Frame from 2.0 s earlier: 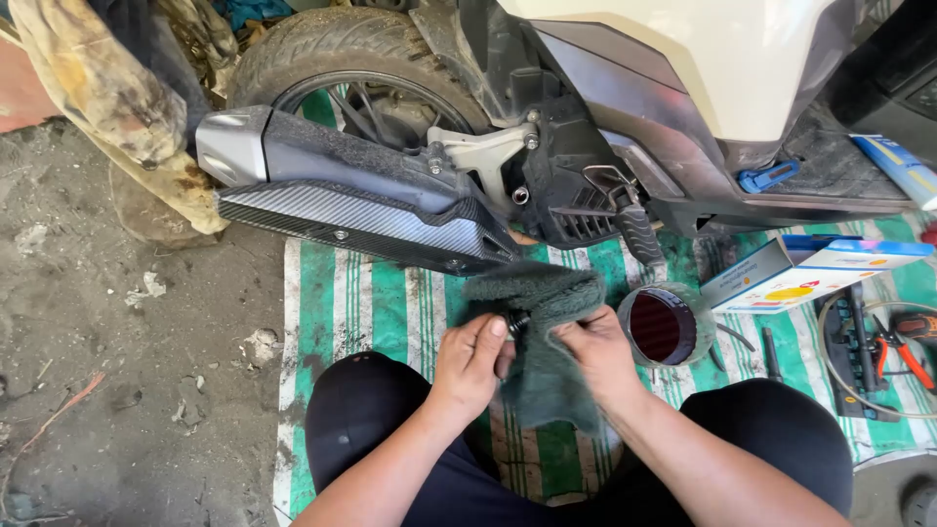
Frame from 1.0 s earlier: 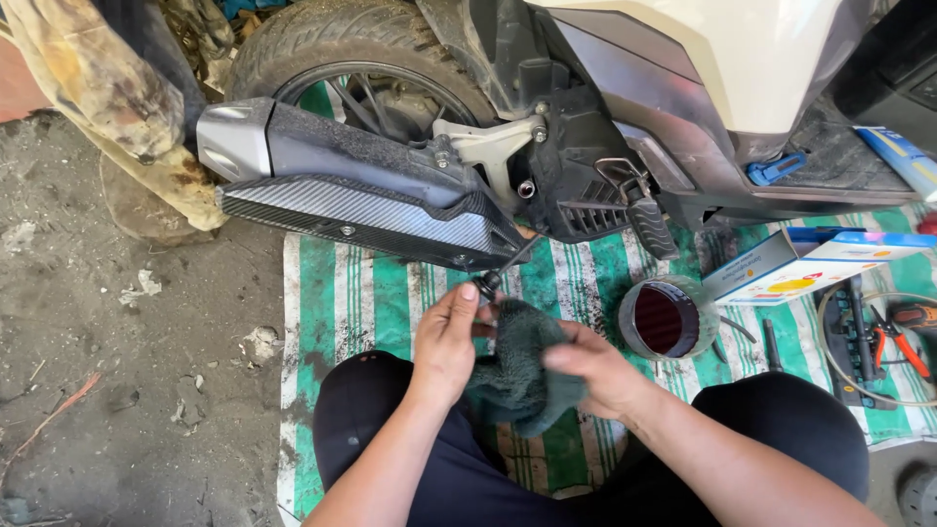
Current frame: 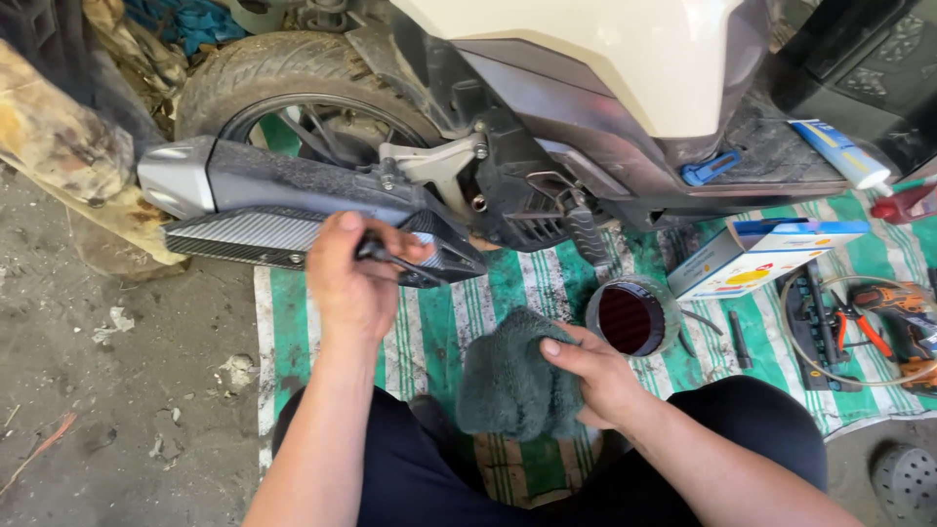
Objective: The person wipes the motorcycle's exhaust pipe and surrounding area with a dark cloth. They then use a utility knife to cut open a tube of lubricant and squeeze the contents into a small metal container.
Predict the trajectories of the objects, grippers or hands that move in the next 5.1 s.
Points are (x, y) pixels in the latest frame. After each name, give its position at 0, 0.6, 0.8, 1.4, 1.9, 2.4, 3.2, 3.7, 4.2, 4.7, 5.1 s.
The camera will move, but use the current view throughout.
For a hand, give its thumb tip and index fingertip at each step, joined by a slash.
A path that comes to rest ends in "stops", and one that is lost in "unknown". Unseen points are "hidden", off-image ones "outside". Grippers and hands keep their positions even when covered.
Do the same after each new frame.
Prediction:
dark green cloth: (515, 381) (560, 308) (535, 338) (508, 339) (500, 359) (554, 325) (490, 375) (503, 342) (503, 348) (503, 343) (508, 351)
black oil dipstick cap: (387, 256) hidden hidden hidden (437, 313) hidden hidden hidden hidden hidden hidden
left hand: (348, 217)/(364, 227) (502, 317)/(512, 303) (485, 305)/(497, 295) (468, 301)/(476, 298) (459, 330)/(464, 309) (531, 372)/(531, 358) (534, 356)/(528, 374) (515, 314)/(505, 315) (520, 312)/(512, 314) stops
right hand: (550, 347)/(521, 334) (601, 309)/(575, 288) (583, 320)/(558, 324) (555, 344)/(548, 320) (558, 363)/(556, 307) (591, 281)/(609, 259) (488, 309)/(505, 250) (467, 210)/(498, 217) (447, 214)/(487, 218) (447, 222)/(474, 227) (467, 227)/(491, 218)

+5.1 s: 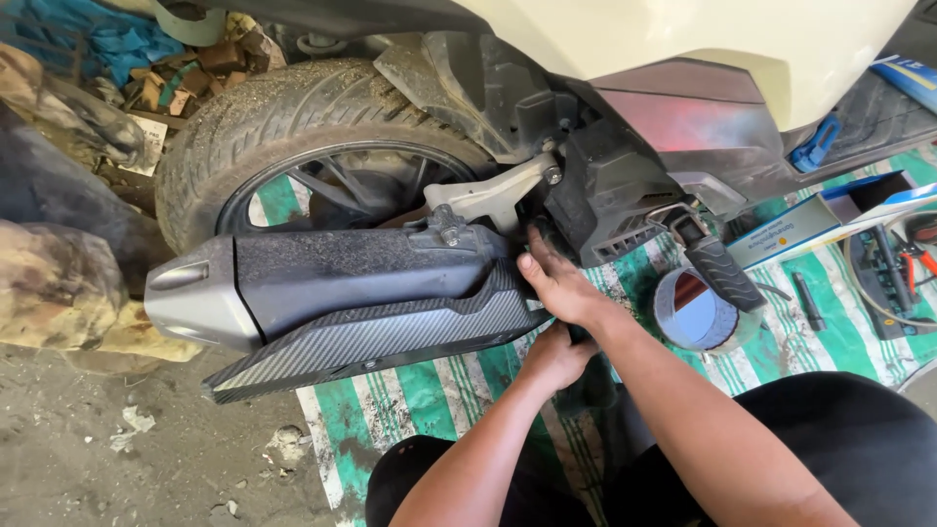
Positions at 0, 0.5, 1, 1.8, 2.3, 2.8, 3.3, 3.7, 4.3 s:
dark green cloth: (589, 381) (584, 365) (572, 394) (614, 353) (572, 421) (595, 377) (586, 432) (567, 423) (606, 355)
black oil dipstick cap: hidden hidden hidden (547, 355) (544, 361) (541, 367) (526, 363) (516, 360) hidden
left hand: (597, 338)/(577, 334) (593, 336)/(569, 326) (578, 426)/(562, 399) (579, 375)/(567, 362) (583, 388)/(581, 382) (565, 397)/(555, 370) (574, 397)/(575, 384) (529, 382)/(532, 364) (584, 323)/(567, 376)
right hand: (521, 252)/(532, 227) (493, 243)/(519, 229) (574, 297)/(578, 298) (653, 359)/(639, 327) (588, 426)/(569, 364) (617, 380)/(610, 371) (585, 430)/(579, 373) (569, 394)/(577, 416) (643, 346)/(624, 323)

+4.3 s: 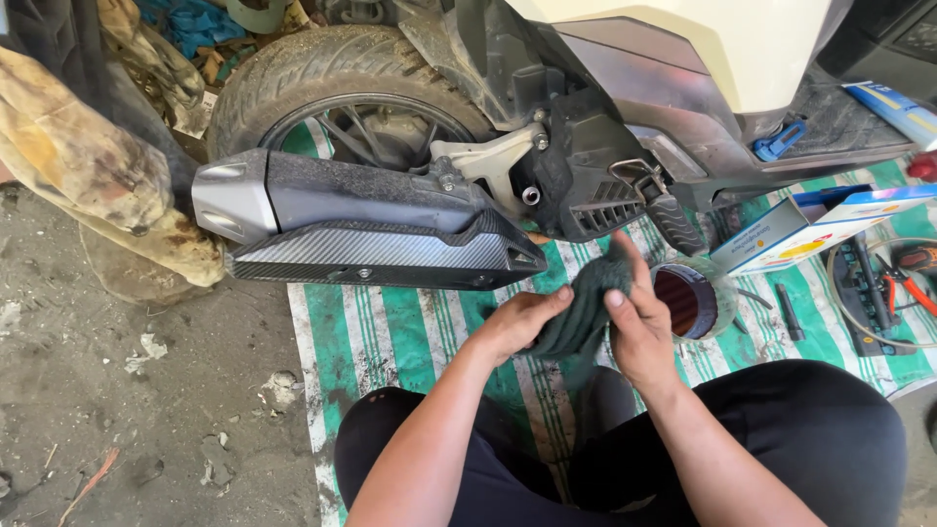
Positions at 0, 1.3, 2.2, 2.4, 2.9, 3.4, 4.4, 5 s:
dark green cloth: (583, 310) (570, 314) (569, 313) (567, 309) (568, 302) (597, 310) (570, 314) (552, 338)
left hand: (568, 287)/(548, 336) (579, 315)/(555, 304) (567, 322)/(550, 304) (566, 318)/(549, 304) (560, 314)/(552, 310) (530, 379)/(527, 366) (545, 284)/(545, 275) (542, 291)/(545, 285)
right hand: (612, 295)/(597, 274) (522, 217)/(558, 218) (533, 244)/(537, 245) (535, 230)/(543, 231) (540, 228)/(549, 229) (635, 267)/(627, 263) (607, 319)/(590, 289) (569, 315)/(569, 311)

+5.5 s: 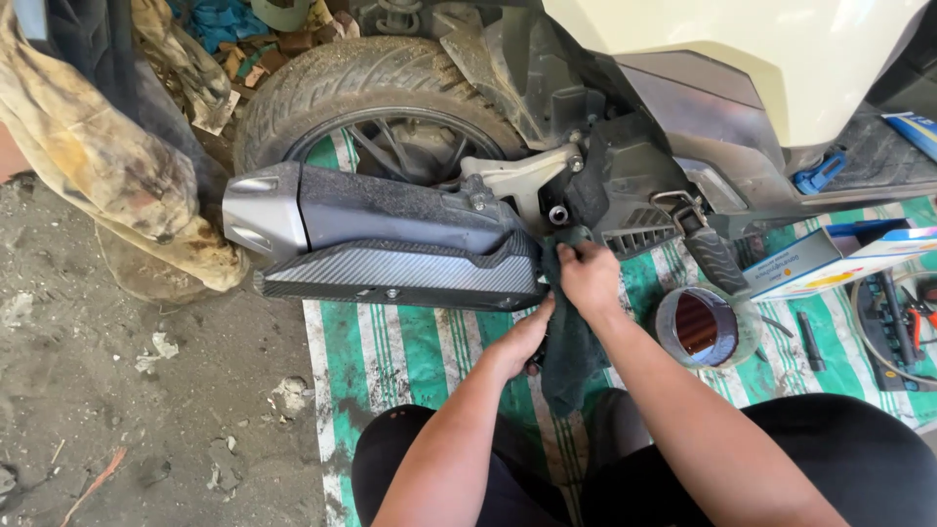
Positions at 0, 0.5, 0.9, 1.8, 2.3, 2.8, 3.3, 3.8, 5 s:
dark green cloth: (568, 329) (584, 337) (590, 324) (590, 329) (593, 345) (592, 343) (591, 347) (591, 347) (411, 410)
left hand: (553, 296)/(558, 328) (585, 318)/(581, 318) (586, 315)/(583, 316) (574, 319)/(579, 307) (577, 342)/(584, 338) (577, 339)/(584, 340) (578, 338)/(587, 341) (572, 336)/(580, 340) outside/(318, 439)
right hand: (560, 243)/(565, 259) (543, 219)/(560, 227) (535, 212)/(561, 225) (536, 213)/(563, 215) (537, 221)/(572, 220) (534, 220)/(560, 223) (531, 229)/(557, 225) (534, 238)/(560, 243) (559, 459)/(548, 386)

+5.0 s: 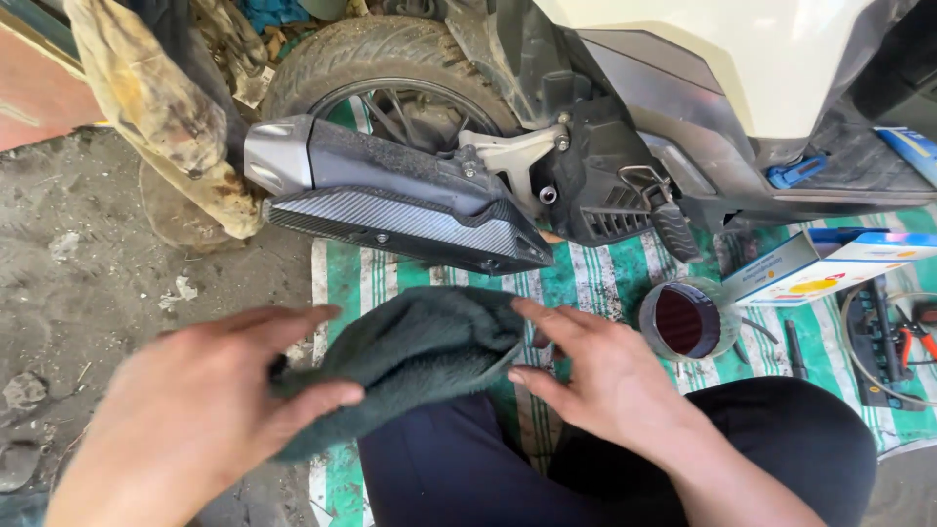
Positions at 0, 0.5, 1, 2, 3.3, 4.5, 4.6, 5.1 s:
dark green cloth: (410, 359) (365, 417) stops
black oil dipstick cap: hidden (556, 346) (535, 341) (509, 320) (549, 298) outside outside outside
small round container of dark oil: (687, 319) (687, 319) (693, 325) (589, 316) (584, 312) stops
left hand: (351, 395)/(322, 325) (556, 370)/(557, 337) (542, 365)/(543, 333) (506, 357)/(523, 316) (517, 306)/(506, 283) (794, 285)/(772, 276) (779, 287)/(760, 279) (759, 293)/(736, 291)
right hand: (524, 373)/(520, 312) (722, 429)/(709, 388) (726, 346)/(710, 362) (638, 339)/(625, 329) (628, 365)/(620, 357) outside outside outside

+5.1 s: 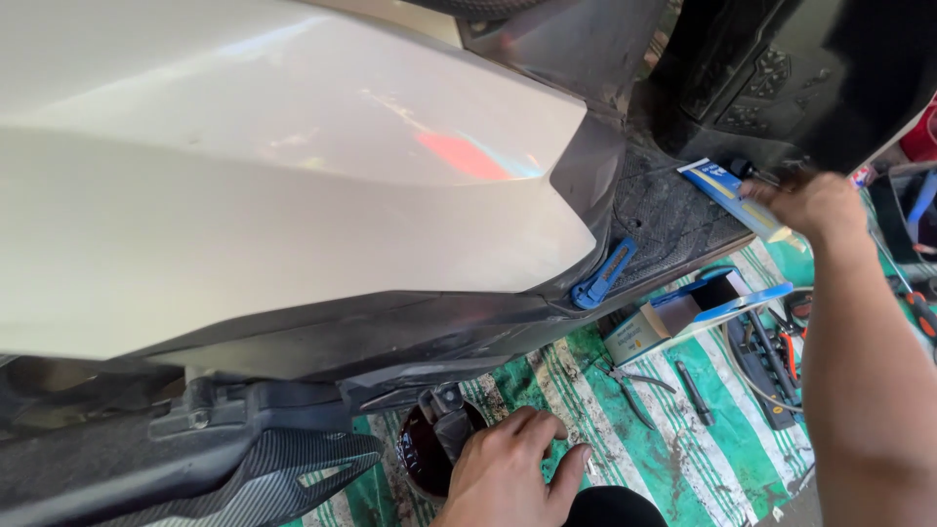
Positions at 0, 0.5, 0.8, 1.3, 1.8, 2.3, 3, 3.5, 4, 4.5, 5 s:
black oil dipstick cap: (750, 171) (746, 192) (742, 216) (742, 216) hidden hidden hidden hidden hidden hidden hidden
blue and white gear oil tube: (733, 199) (710, 199) (469, 485) outside outside outside outside outside outside outside outside
left hand: (576, 448)/(554, 446) (548, 397)/(540, 386) (471, 486)/(480, 465) outside outside outside outside outside outside outside outside
right hand: (745, 184)/(791, 197) (711, 255)/(749, 235) outside/(531, 474) outside outside outside outside outside outside outside outside

